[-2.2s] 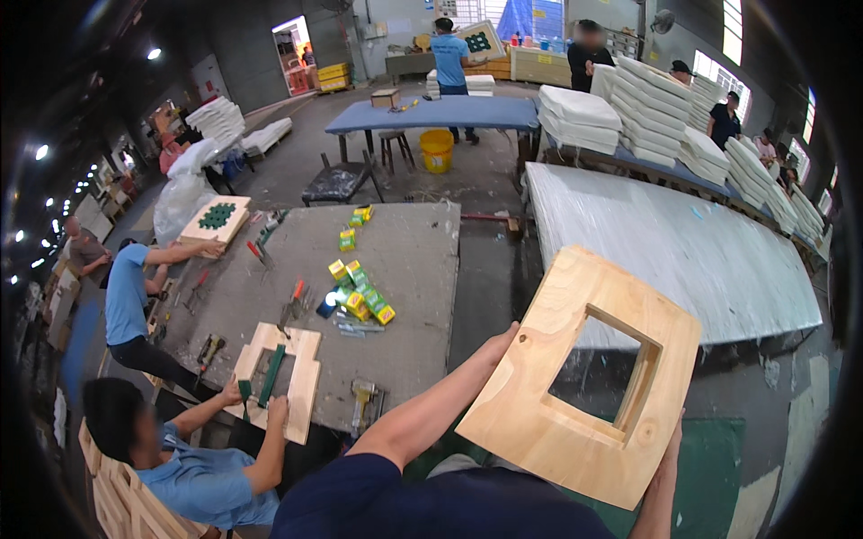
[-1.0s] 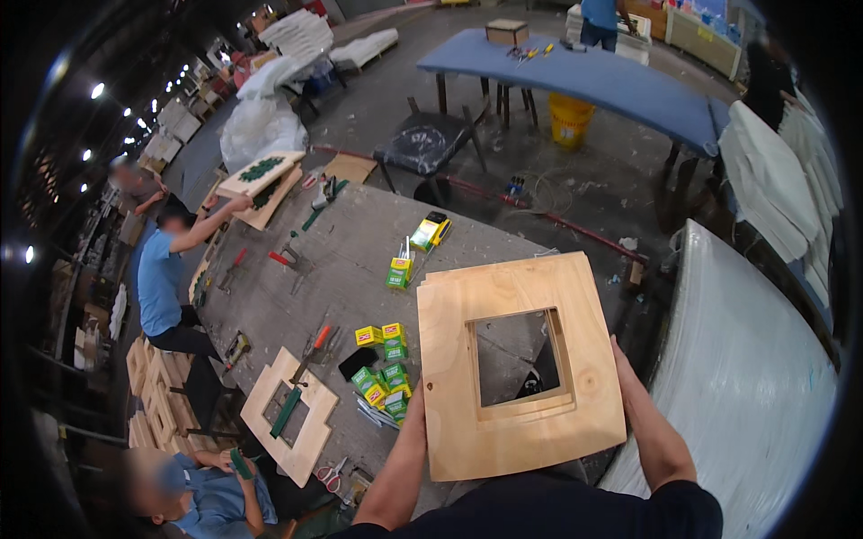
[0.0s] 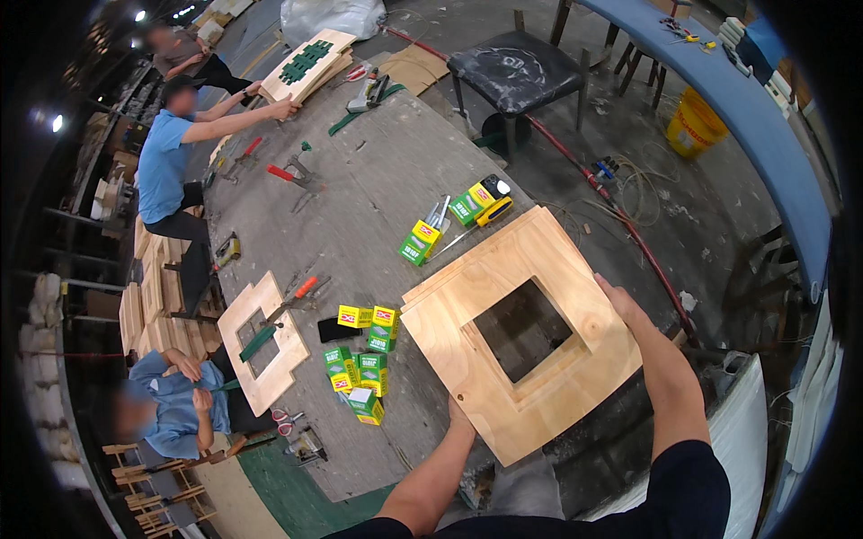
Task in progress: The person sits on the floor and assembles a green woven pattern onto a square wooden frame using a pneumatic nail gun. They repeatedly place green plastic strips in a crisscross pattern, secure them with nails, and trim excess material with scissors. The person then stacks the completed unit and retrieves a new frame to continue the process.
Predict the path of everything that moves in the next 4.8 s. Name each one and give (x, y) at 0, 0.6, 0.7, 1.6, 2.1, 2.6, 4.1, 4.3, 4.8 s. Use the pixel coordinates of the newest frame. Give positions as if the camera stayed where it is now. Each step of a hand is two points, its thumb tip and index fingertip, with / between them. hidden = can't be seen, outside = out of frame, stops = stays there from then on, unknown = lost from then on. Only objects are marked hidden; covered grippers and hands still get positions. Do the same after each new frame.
stack of square wooden frames: (522, 333) (513, 346) (505, 354) (368, 406) stops
left hand: (456, 377)/(472, 366) (433, 427)/(437, 419) (405, 457)/(412, 452) outside outside outside (151, 392)/(157, 391) (145, 407)/(152, 402) (143, 398)/(152, 400)
right hand: (595, 275)/(597, 293) (573, 299)/(599, 265) (579, 306)/(606, 276) (324, 448)/(325, 429) (314, 485)/(325, 485) (213, 482)/(220, 475) (155, 370)/(166, 369) (152, 373)/(160, 375) (155, 389)/(163, 390)

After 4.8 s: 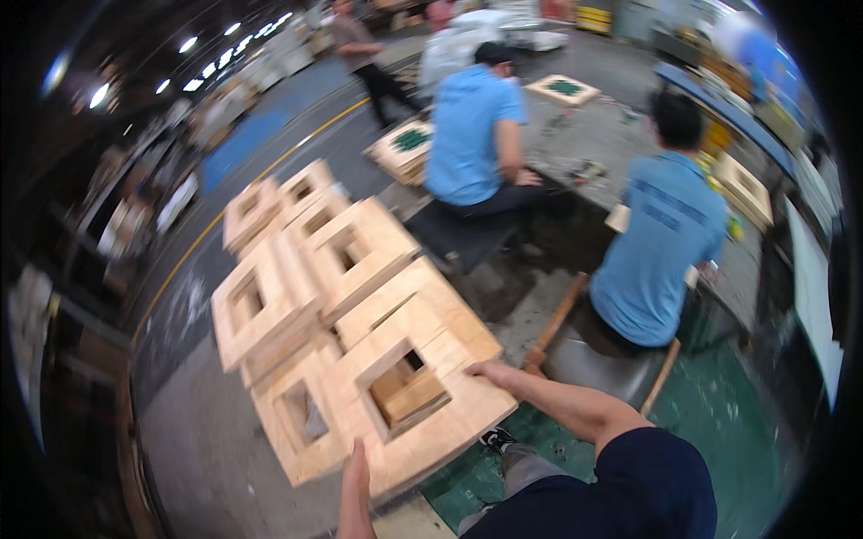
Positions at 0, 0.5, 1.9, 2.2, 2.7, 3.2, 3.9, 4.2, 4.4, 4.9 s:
square wooden frame: (407, 391) (542, 482) (815, 341) (803, 279) (773, 218) (750, 179) stops
left hand: (354, 438)/(365, 445) (418, 506)/(433, 494) (794, 320)/(782, 332) (780, 268)/(772, 281) (756, 226)/(752, 238) (740, 195)/(738, 204) (762, 246)/(755, 253) (762, 325)/(758, 337) (765, 330)/(761, 336) (757, 423)/(744, 429)
right hand: (459, 373)/(462, 381) (613, 482)/(601, 471) (814, 400)/(805, 402) (814, 324)/(806, 330) (786, 240)/(782, 246) (757, 182)/(756, 190) (770, 205)/(772, 199) (774, 282)/(767, 272) (761, 272)/(757, 266) (749, 345)/(739, 340)

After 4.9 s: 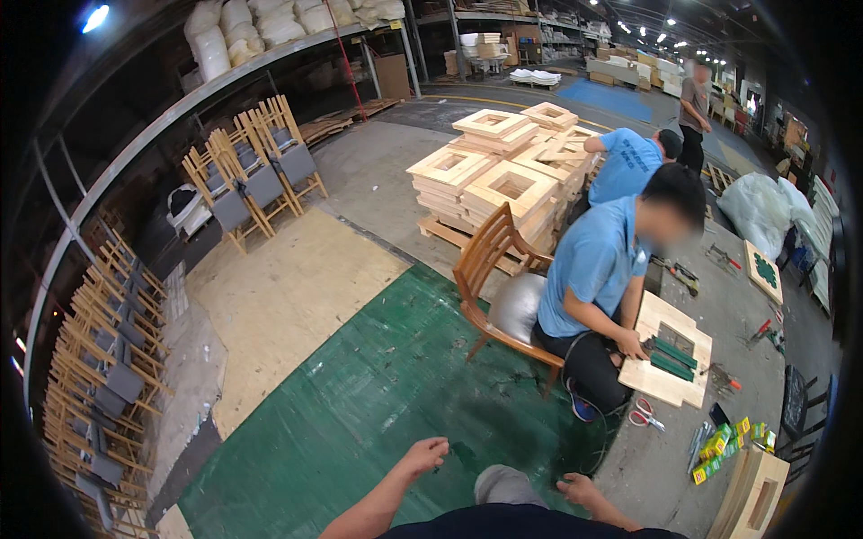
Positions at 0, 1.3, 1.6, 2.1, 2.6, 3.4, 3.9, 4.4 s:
stack of square wooden frames: (494, 127) (494, 127) (494, 127) (494, 130) (485, 130) (448, 153) (436, 174) (435, 173)
left hand: (449, 442)/(448, 439) (334, 224)/(336, 229) (393, 206)/(395, 213) (377, 193)/(375, 203) (378, 196)/(371, 201) (392, 154)/(392, 162) (417, 147)/(416, 157) (434, 147)/(435, 160)
right hand: (555, 483)/(563, 477) (443, 226)/(444, 243) (475, 199)/(472, 210) (515, 141)/(521, 155) (492, 147)/(498, 157) (436, 180)/(442, 188) (424, 194)/(431, 203) (451, 192)/(449, 199)

